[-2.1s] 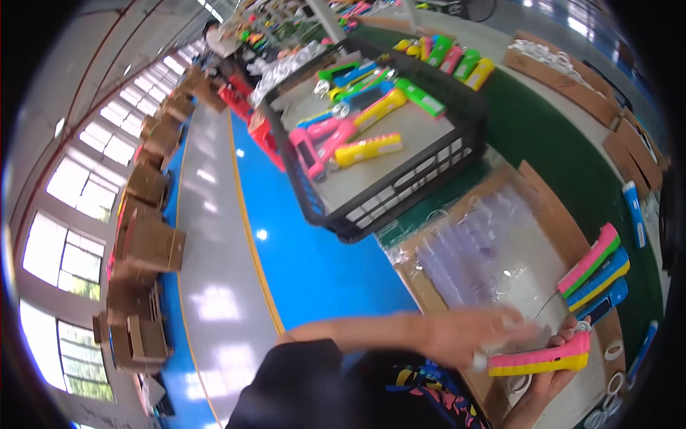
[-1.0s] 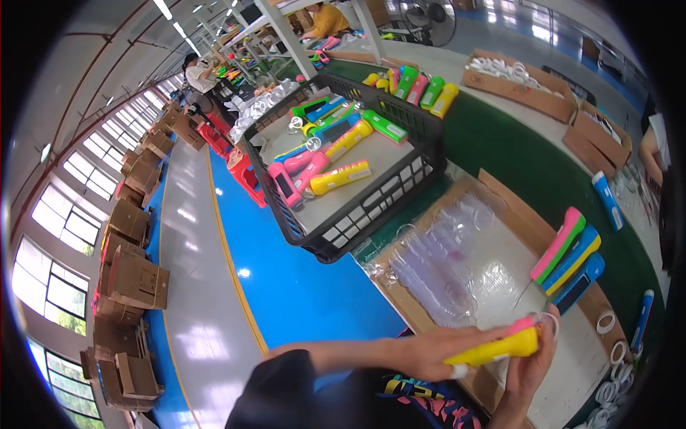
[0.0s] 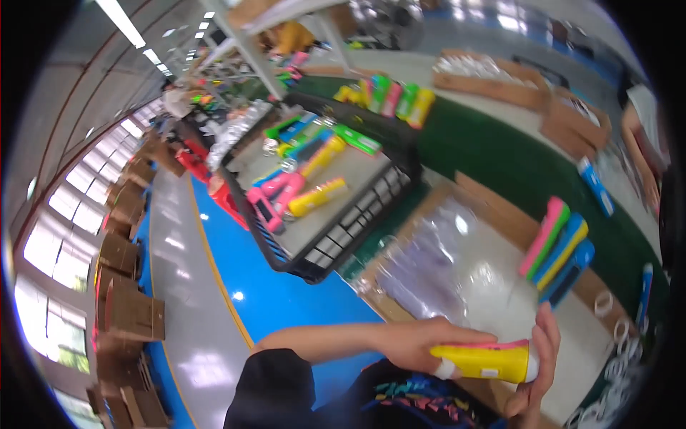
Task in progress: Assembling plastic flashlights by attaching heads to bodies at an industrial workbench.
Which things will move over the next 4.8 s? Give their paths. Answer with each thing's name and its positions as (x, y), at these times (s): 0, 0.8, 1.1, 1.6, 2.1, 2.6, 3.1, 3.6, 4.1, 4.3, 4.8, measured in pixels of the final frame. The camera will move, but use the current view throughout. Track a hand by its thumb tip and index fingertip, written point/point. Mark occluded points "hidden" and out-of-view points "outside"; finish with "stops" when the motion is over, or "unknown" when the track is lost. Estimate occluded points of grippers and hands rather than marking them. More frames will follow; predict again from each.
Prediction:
pink and yellow flashlight: (485, 360) (543, 324) (541, 326) (506, 339) (507, 337) (518, 370) (517, 329) (535, 334) (530, 365) (525, 373) (538, 281)
white plastic head ring: (533, 361) (555, 332) (552, 324) (548, 311) (542, 301) (569, 338) (545, 306) (562, 306) (565, 334) (559, 346) (567, 254)
left hand: (449, 376)/(494, 341) (478, 319)/(516, 324) (480, 333)/(522, 307) (497, 340)/(508, 334) (490, 351)/(501, 344) (502, 393)/(514, 386) (490, 356)/(497, 322) (493, 325)/(507, 342) (486, 395)/(504, 379) (479, 404)/(502, 389) (493, 294)/(487, 286)
right hand: (511, 383)/(534, 330) (538, 299)/(521, 296) (544, 314)/(536, 297) (567, 323)/(551, 295) (557, 309)/(543, 287) (577, 345)/(569, 320) (554, 300)/(543, 285) (560, 306)/(548, 290) (567, 341)/(558, 326) (564, 365)/(559, 348) (522, 339)/(537, 324)

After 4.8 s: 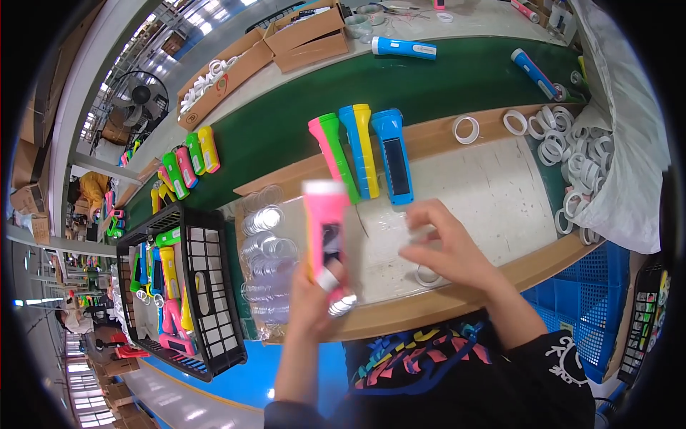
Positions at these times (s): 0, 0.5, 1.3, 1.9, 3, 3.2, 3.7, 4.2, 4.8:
pink and yellow flashlight: (327, 238) (380, 64) stops
green and pink flashlight: (334, 153) (334, 153) (334, 153) (326, 219) (376, 244) (379, 241) (392, 255) (384, 253) (410, 257)
white plastic head ring: (324, 188) (358, 58) stops
white plastic head ring: (429, 275) (402, 243) (414, 203) (418, 190) (425, 199) (426, 203) (437, 232) (425, 235) (438, 222)
clear plastic lens disc: hidden hidden (408, 208) (410, 194) (417, 200) hidden hidden hidden hidden
left hand: (340, 258)/(338, 249) (273, 209)/(275, 191) (364, 194)/(353, 179) (322, 259)/(325, 224) (338, 306)/(358, 245) (347, 300)/(360, 246) (347, 280)/(374, 256) (344, 286)/(370, 252) (379, 298)/(387, 247)
right hand: (412, 258)/(417, 229) (411, 263)/(404, 234) (428, 191)/(396, 199) (432, 182)/(404, 180) (422, 188)/(404, 174) (430, 204)/(393, 185) (425, 204)/(400, 211) (410, 203)/(385, 221) (437, 200)/(408, 215)

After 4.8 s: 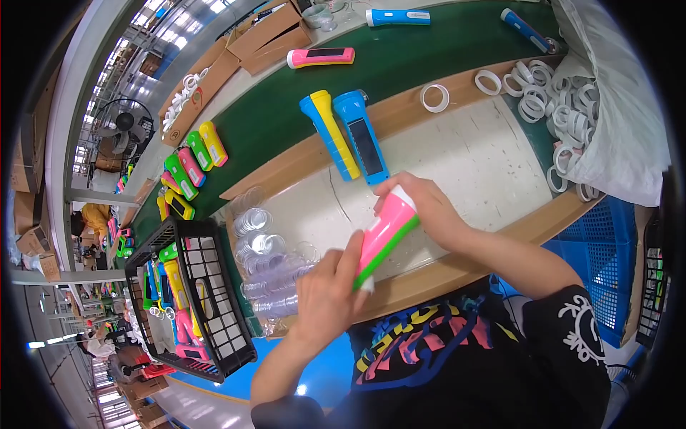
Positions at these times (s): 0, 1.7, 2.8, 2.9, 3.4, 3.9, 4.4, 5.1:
green and pink flashlight: (384, 238) (262, 156) (331, 90) stops
blue and yellow flashlight: (331, 134) (331, 134) (331, 134) (331, 134) (331, 134) (301, 192) (317, 234) (319, 243)
white plastic head ring: (405, 198) (257, 115) (328, 67) stops
white plastic head ring: (434, 98) (443, 101) (373, 179) (375, 181) (372, 182) (385, 169) (369, 192) (370, 214)
clear plastic lens disc: hidden hidden hidden hidden (373, 187) (382, 175) (368, 195) (371, 214)
left hand: (364, 283)/(361, 231) (263, 172)/(286, 163) (274, 217)/(276, 201) (279, 222)/(281, 206) (331, 156)/(322, 146) (305, 236)/(290, 193) (312, 286)/(300, 235) (282, 286)/(314, 245)
right hand: (404, 176)/(379, 196) (436, 121)/(443, 107) (375, 209)/(372, 166) (376, 210)/(371, 167) (372, 212)/(368, 156) (382, 199)/(374, 142) (369, 223)/(357, 167) (383, 237)/(354, 191)

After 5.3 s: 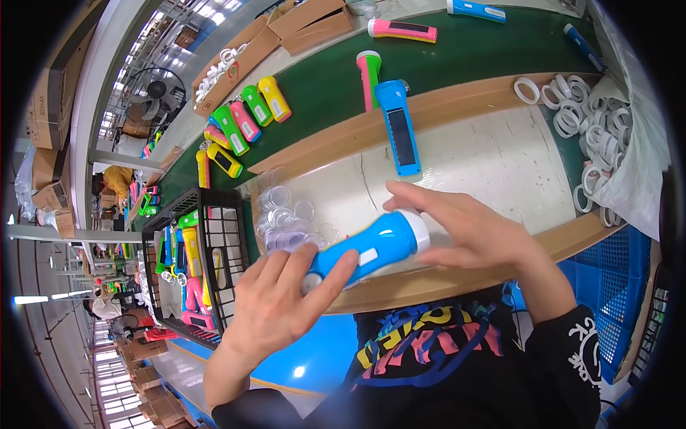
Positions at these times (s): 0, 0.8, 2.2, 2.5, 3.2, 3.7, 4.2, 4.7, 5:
blue and yellow flashlight: (364, 249) (426, 217) (423, 284) (407, 222) (403, 230) (433, 270) (393, 225) (420, 49) (420, 49)
white plastic head ring: (415, 231) hidden (437, 211) (425, 178) (420, 187) (450, 215) (408, 169) (408, 25) (408, 25)
white plastic head ring: (526, 90) (526, 90) (526, 90) (526, 90) (526, 90) (526, 90) (526, 90) (527, 103) (401, 171)
left hand: (311, 280)/(351, 250) (386, 263)/(411, 230) (416, 337)/(444, 287) (419, 258)/(398, 226) (420, 263)/(384, 231) (434, 304)/(433, 269) (375, 238)/(391, 222) (315, 154)/(310, 138) (298, 212)/(304, 203)
right hand: (421, 256)/(393, 185) (435, 182)/(414, 196) (453, 225)/(422, 203) (421, 177)/(411, 167) (406, 194)/(403, 167) (465, 231)/(450, 217) (472, 142)/(470, 132) (529, 124)/(533, 116) (415, 200)/(424, 190)

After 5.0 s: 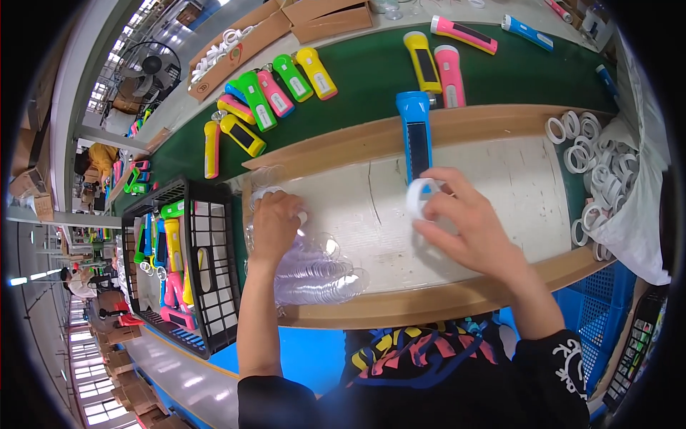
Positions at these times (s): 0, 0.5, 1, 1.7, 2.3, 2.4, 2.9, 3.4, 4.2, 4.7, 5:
yellow and pink flashlight: (316, 73) (316, 73) (320, 68) (384, 193) (395, 255) (397, 251) (405, 262) (397, 244) (530, 259) (524, 260) (472, 300)
white plastic head ring: (423, 199) (394, 202) (425, 170) (439, 169) (446, 176) (441, 177) (443, 180) (447, 177) (527, 199) (585, 221) (512, 234)
clear plastic lens disc: hidden (354, 203) (416, 183) (427, 170) (432, 174) (429, 175) hidden hidden hidden hidden hidden
left hand: (291, 219)/(298, 209) (340, 188)/(340, 181) (345, 92)/(335, 78) (340, 296)/(346, 270) (336, 329)/(369, 314) (336, 320)/(375, 302) (334, 317)/(383, 298) (325, 308)/(377, 277) (458, 260)/(512, 244) (467, 268)/(468, 211) (407, 268)/(456, 269)
right hand: (425, 225)/(436, 216) (412, 189)/(389, 196) (440, 171)/(415, 176) (451, 161)/(422, 155) (459, 153)/(424, 145) (455, 155)/(425, 150) (454, 156)/(421, 158) (443, 162)/(429, 147) (564, 205)/(536, 170) (583, 179)/(549, 158) (527, 198)/(484, 165)

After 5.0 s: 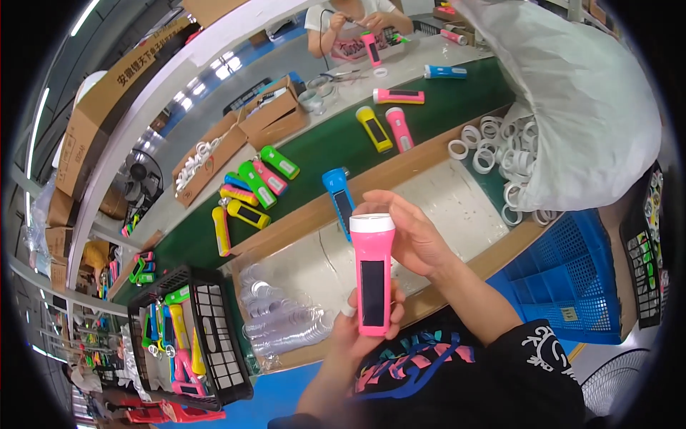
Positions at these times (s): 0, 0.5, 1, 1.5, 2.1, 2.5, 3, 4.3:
yellow and pink flashlight: (373, 276) (368, 288) (376, 283) (319, 242) (372, 262) (391, 299) (378, 277) (338, 154)
white plastic head ring: (372, 223) (360, 239) (380, 246) (322, 201) (376, 213) (391, 246) (381, 233) (355, 136)
white plastic head ring: (458, 149) (458, 149) (458, 149) (459, 148) (446, 163) (446, 163) (446, 163) (341, 231)
clear plastic lens disc: hidden hidden (371, 237) (368, 219) (365, 196) (372, 211) (379, 224) hidden
left hand: (347, 285)/(389, 278) (367, 296)/(373, 276) (387, 303)/(374, 285) (306, 237)/(318, 242) (340, 260)/(369, 252) (384, 330)/(402, 294) (386, 292)/(380, 272) (331, 224)/(326, 216)
right hand: (396, 203)/(367, 197) (351, 225)/(343, 222) (361, 245)/(367, 236) (450, 165)/(456, 151) (378, 194)/(355, 187) (393, 226)/(378, 231) (387, 209)/(379, 210) (370, 221)/(358, 239)

